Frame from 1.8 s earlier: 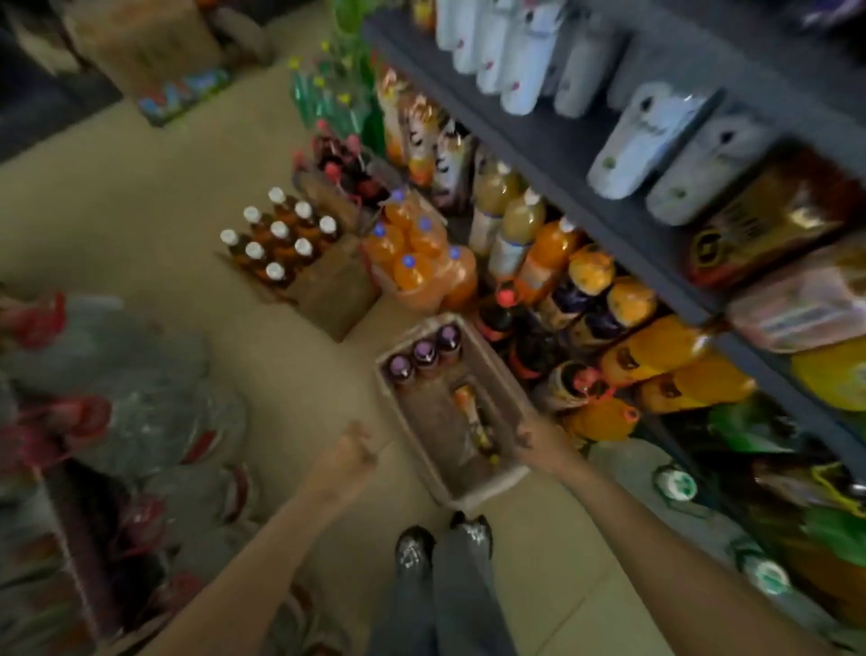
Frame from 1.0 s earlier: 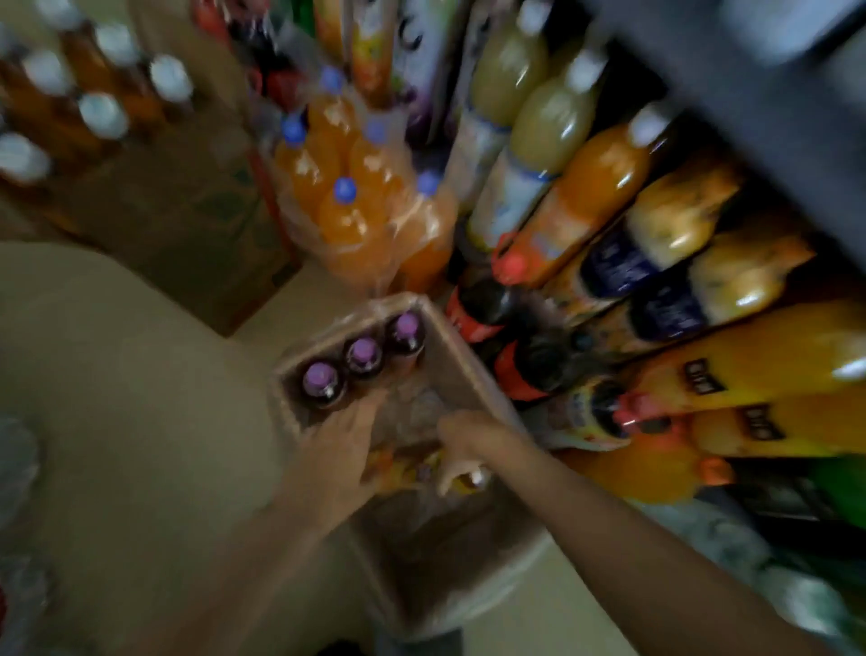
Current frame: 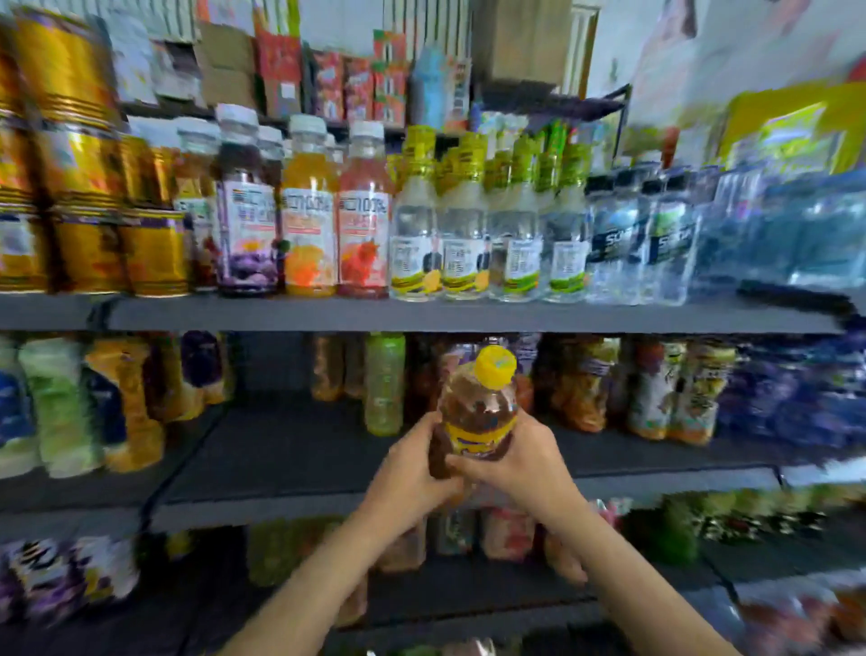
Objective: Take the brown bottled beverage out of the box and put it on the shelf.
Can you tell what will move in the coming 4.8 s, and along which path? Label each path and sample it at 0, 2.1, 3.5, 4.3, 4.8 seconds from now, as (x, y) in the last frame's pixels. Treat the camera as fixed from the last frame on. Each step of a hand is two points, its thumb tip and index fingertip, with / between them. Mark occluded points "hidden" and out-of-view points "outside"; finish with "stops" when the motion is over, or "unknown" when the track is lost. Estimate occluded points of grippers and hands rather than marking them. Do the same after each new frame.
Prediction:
brown tea bottle with yellow cap: (478, 417) hidden hidden hidden (621, 391)
brown tea bottle with purple cap: outside outside outside outside (346, 449)
brown tea bottle with purple cap: outside outside outside outside (494, 420)
left hand: (477, 478)/(461, 422) outside outside outside (362, 518)/(349, 427)
right hand: (443, 468)/(467, 422) outside outside outside (535, 340)/(546, 317)

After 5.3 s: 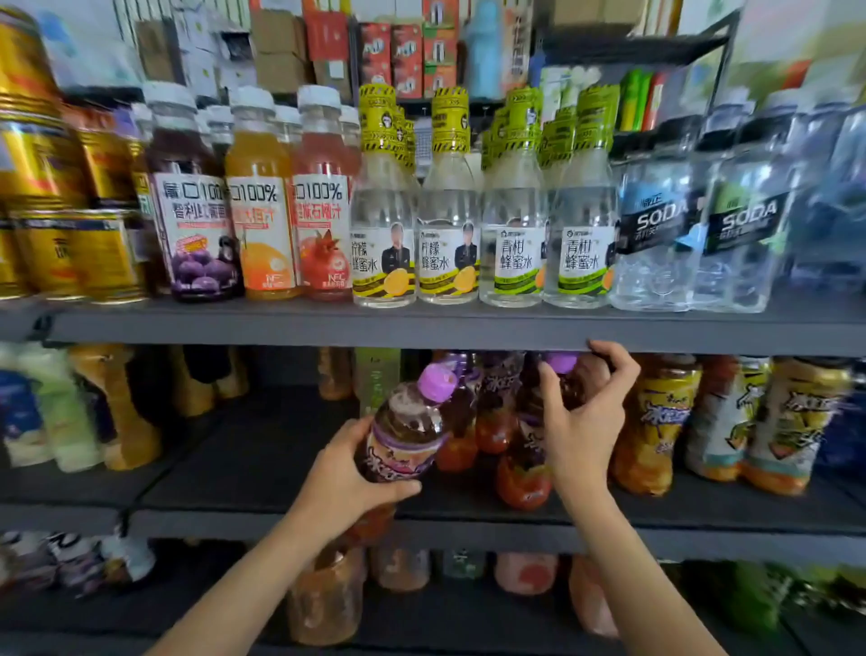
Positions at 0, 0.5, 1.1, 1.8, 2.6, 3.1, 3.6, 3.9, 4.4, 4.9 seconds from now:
brown tea bottle with purple cap: (396, 449) (396, 445) (426, 443) (526, 418) hidden hidden hidden hidden (499, 410) (499, 410)
brown tea bottle with purple cap: (534, 438) (519, 415) (557, 397) (573, 390) hidden hidden hidden hidden hidden hidden
brown tea bottle with purple cap: outside outside outside outside outside outside outside outside outside (426, 490)
left hand: (420, 488)/(398, 425) (419, 479)/(400, 423) (448, 479)/(427, 418) (530, 424)/(513, 392) outside unknown
right hand: (545, 362)/(589, 341) (494, 443)/(552, 402) (535, 417)/(583, 385) (516, 455)/(540, 411) outside outside outside outside outside (374, 563)/(420, 496)

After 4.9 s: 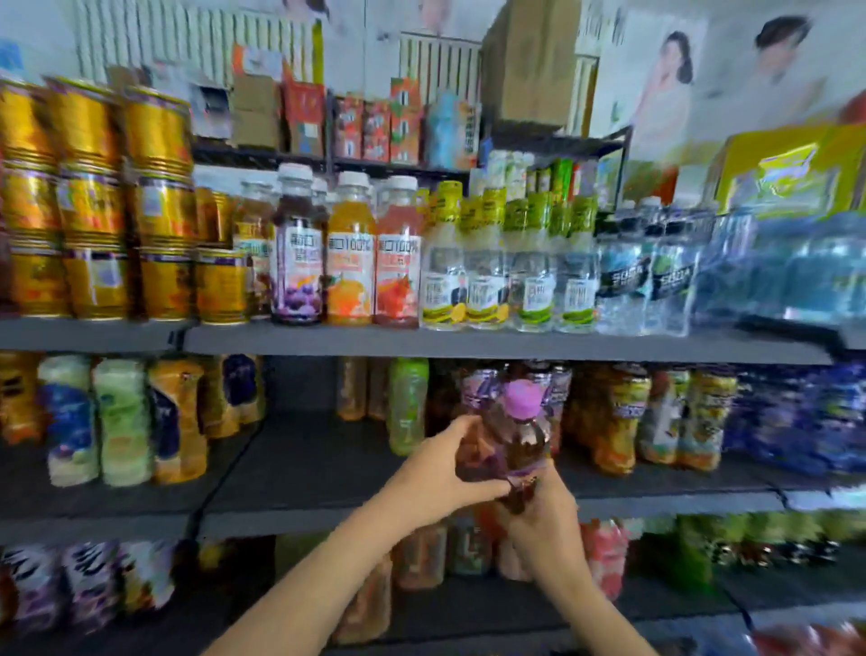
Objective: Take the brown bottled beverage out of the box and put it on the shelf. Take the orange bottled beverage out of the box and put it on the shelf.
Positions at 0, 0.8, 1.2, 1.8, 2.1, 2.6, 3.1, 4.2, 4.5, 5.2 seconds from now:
brown tea bottle with purple cap: (514, 444) (569, 420) stops
left hand: (518, 489)/(491, 427) (496, 456)/(485, 420) (465, 476)/(466, 443) outside unknown
right hand: (480, 499)/(500, 455) (555, 438)/(576, 427) (500, 446)/(503, 415) outside outside outside outside outside outside outside

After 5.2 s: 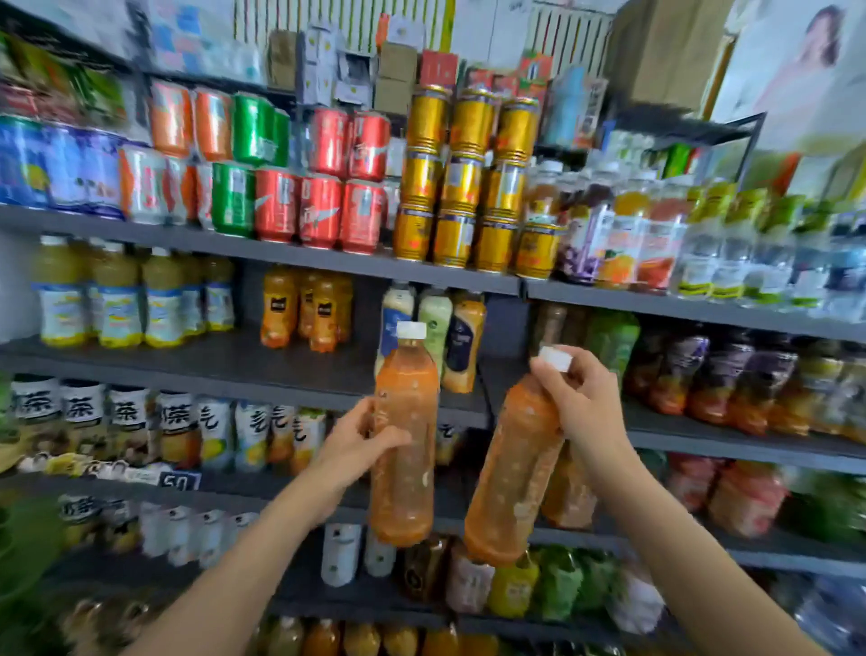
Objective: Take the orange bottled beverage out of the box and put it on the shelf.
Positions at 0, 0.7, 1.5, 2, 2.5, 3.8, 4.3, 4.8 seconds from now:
orange drink bottle with white cap: (405, 440) (616, 394) (567, 358) (565, 361) (563, 356) hidden hidden hidden
orange drink bottle with white cap: (518, 460) (781, 409) (616, 354) (604, 361) (600, 365) hidden hidden hidden
left hand: (416, 428)/(404, 404) (635, 411)/(617, 377) (585, 365)/(565, 343) (580, 379)/(555, 357) (576, 373)/(549, 352) (366, 644)/(374, 643) outside outside
right hand: (531, 354)/(538, 345) (824, 344)/(844, 339) (618, 320)/(629, 307) (598, 342)/(612, 324) (596, 376)/(614, 366) (378, 546)/(356, 531) outside outside

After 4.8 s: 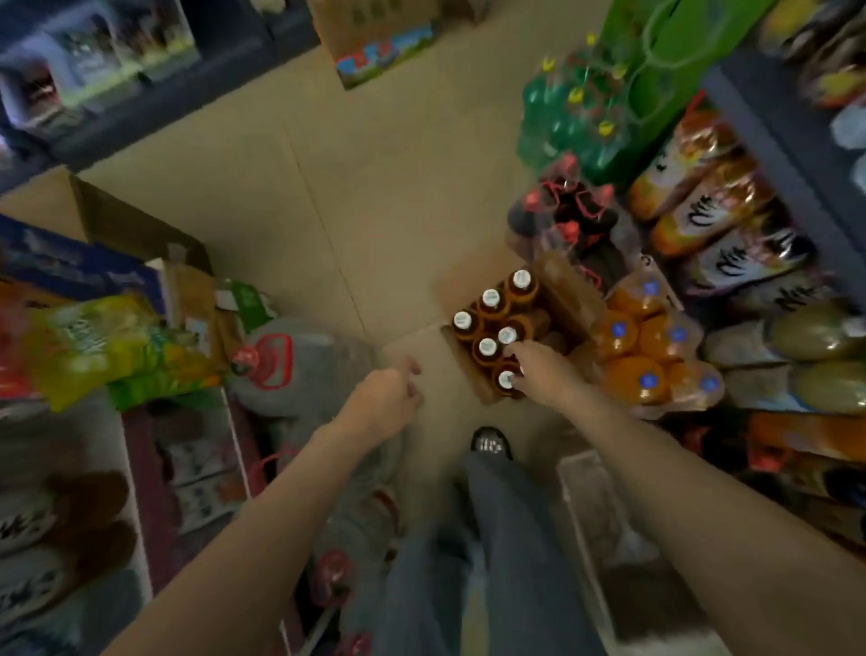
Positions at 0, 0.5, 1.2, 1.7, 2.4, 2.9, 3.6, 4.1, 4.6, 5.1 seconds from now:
orange drink bottle with white cap: (487, 352) (482, 346) (441, 308) (429, 311) (503, 212) hidden hidden hidden hidden hidden
orange drink bottle with white cap: (518, 330) (518, 330) (518, 330) (512, 336) (629, 229) hidden hidden hidden hidden hidden
left hand: (415, 389)/(417, 366) (440, 342)/(441, 315) (463, 319)/(456, 310) (450, 324)/(440, 313) (530, 268)/(527, 215) unknown
right hand: (509, 373)/(507, 349) (479, 346)/(476, 334) (500, 342)/(484, 337) (482, 362)/(481, 359) (748, 163)/(790, 102) unknown

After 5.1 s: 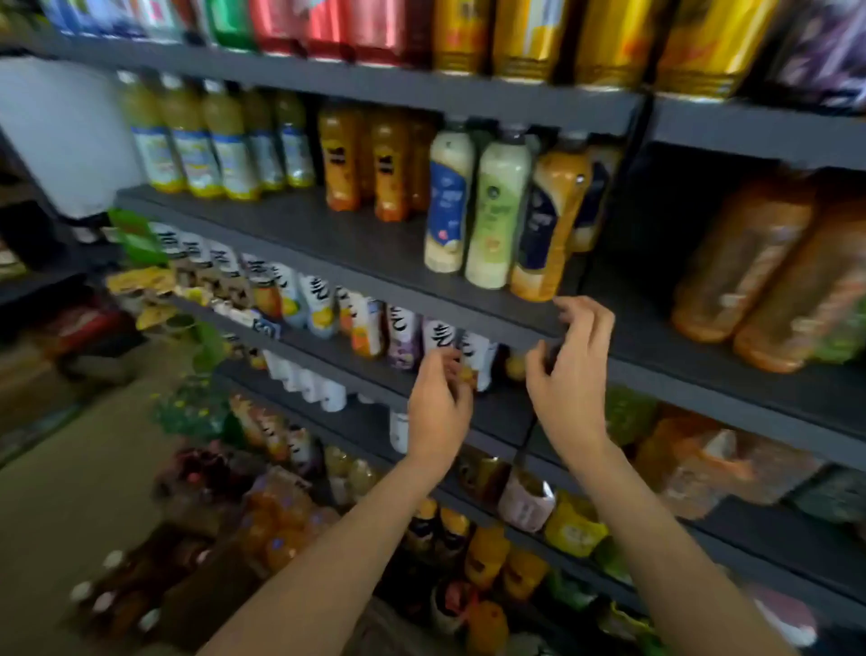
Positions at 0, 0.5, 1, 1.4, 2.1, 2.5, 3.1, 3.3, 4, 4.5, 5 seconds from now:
orange drink bottle with white cap: (147, 598) (147, 598) (147, 598) (152, 626) (45, 655) (66, 640) (114, 432) (199, 342) (551, 292) (561, 274) (557, 270)
orange drink bottle with white cap: (120, 559) (120, 559) (120, 559) (120, 559) (120, 559) (121, 579) (49, 439) (112, 354) (670, 272) (666, 274) (652, 239)
right hand: (542, 338)/(555, 300) (167, 568)/(190, 534) (92, 605)/(108, 584) (96, 610)/(99, 603) (120, 612)/(110, 591) (132, 579)/(135, 569) (64, 414)/(71, 390) (134, 316)/(131, 276) (700, 211)/(712, 165) (623, 253)/(720, 208) (613, 272)/(671, 260)

